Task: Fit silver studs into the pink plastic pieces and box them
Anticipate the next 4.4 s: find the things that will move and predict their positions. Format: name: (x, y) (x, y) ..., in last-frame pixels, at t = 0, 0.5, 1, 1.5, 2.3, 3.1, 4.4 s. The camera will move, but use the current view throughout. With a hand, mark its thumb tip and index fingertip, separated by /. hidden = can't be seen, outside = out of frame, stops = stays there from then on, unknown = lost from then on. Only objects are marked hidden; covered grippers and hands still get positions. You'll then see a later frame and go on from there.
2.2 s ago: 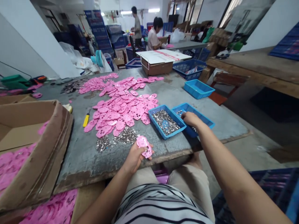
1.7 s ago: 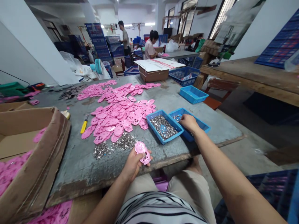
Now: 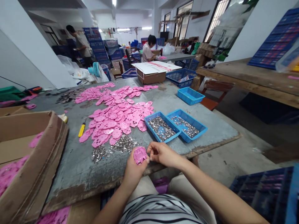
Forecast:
left hand: (148, 159)/(143, 151) (148, 159)/(142, 149) (147, 160)/(142, 150) (143, 154)/(136, 149) (135, 142)/(146, 143) (137, 141)/(152, 144) (148, 158)/(144, 146)
right hand: (153, 159)/(148, 155) (151, 159)/(147, 154) (149, 161)/(147, 156) (145, 155)/(147, 157) (145, 150)/(147, 155) (144, 152)/(149, 157) (145, 148)/(148, 154)

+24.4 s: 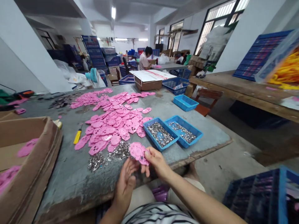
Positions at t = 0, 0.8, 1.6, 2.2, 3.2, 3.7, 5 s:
pink plastic piece: (139, 153) (130, 166) (134, 160) (138, 156) (142, 157) (143, 157) (142, 159)
left hand: (131, 174)/(132, 159) (136, 162)/(133, 157) (144, 160)/(138, 157) (149, 159)/(144, 156) (139, 148)/(143, 150) (140, 148)/(146, 149) (149, 162)/(145, 157)
right hand: (144, 152)/(143, 157) (163, 137)/(160, 137) (152, 147)/(150, 145) (145, 160)/(150, 158) (146, 157)/(149, 163) (147, 156)/(147, 155) (160, 135)/(157, 136)

